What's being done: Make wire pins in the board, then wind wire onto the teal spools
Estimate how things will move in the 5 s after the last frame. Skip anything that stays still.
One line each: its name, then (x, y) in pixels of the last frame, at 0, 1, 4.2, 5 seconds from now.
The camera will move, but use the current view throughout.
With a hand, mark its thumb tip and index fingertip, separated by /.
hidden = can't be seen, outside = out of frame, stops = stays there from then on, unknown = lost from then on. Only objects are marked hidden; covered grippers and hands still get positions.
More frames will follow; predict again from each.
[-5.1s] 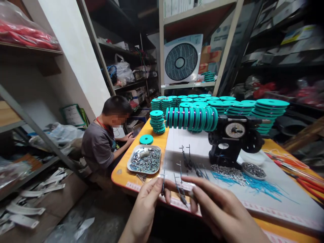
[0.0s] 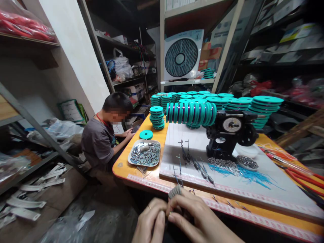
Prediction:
thin wire pin assembly with cross pegs: (178, 180) (178, 180) (180, 191) (178, 192)
right hand: (172, 214)/(169, 217) (170, 139)/(174, 150) (183, 167)/(184, 178) (182, 167)/(180, 180)

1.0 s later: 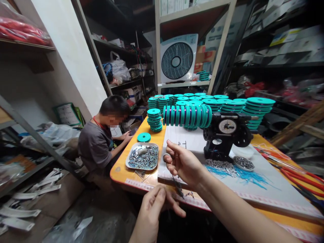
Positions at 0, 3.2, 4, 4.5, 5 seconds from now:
thin wire pin assembly with cross pegs: (179, 188) (178, 195) (176, 196) (176, 183) (176, 180)
right hand: (167, 142)/(172, 153) (180, 170)/(182, 182) (179, 171)/(178, 185) (173, 176)/(176, 194) (178, 158)/(184, 178)

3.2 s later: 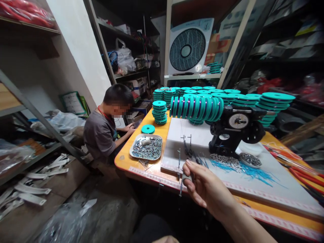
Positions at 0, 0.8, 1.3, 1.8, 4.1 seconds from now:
thin wire pin assembly with cross pegs: (182, 184) (180, 185) (181, 173) (181, 170) hidden
right hand: (185, 161)/(186, 173) (185, 162)/(183, 175) (178, 165)/(180, 183) (184, 149)/(189, 168) (172, 215)/(171, 219)

